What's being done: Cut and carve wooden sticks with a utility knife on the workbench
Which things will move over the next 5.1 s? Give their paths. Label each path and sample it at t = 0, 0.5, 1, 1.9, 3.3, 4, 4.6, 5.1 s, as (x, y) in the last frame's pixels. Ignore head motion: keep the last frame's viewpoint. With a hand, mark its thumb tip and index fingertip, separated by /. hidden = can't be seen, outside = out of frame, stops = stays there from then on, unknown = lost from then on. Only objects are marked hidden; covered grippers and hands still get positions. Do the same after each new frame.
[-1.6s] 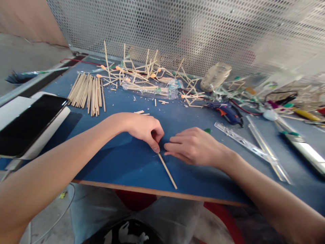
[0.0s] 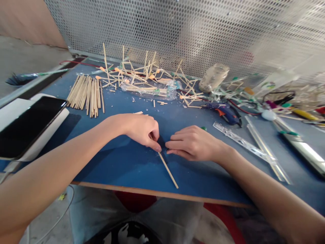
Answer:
left hand: (162, 151)/(149, 148) (158, 149)/(154, 141) (161, 149)/(153, 143) (160, 151)/(150, 142) (157, 150)/(149, 142) (157, 151)/(149, 141) (157, 151)/(155, 146) (158, 150)/(158, 150)

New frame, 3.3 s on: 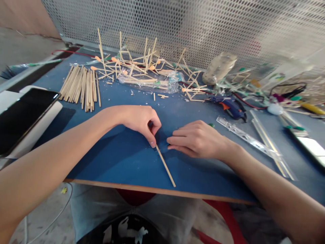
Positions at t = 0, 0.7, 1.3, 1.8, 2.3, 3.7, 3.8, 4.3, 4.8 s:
left hand: (157, 146)/(149, 137) (157, 147)/(149, 136) (157, 147)/(155, 142) (158, 146)/(158, 146) stops

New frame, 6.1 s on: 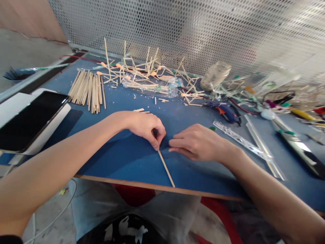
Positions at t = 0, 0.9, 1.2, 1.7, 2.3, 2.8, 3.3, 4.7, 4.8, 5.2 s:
right hand: (169, 150)/(174, 150) (175, 147)/(176, 147) (174, 149)/(174, 147) (175, 149)/(175, 147) (175, 147)/(179, 146) (175, 149)/(175, 148) (175, 149)/(177, 148) (170, 150)/(175, 150) stops

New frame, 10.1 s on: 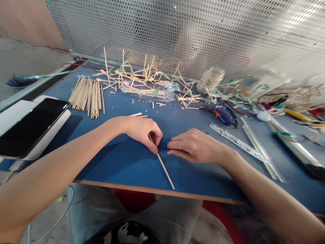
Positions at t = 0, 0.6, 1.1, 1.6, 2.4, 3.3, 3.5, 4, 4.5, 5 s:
green utility knife: (167, 149) (165, 151) (164, 153) (164, 153) (165, 152) (162, 155) (166, 152) (167, 150) (163, 153) (161, 155)

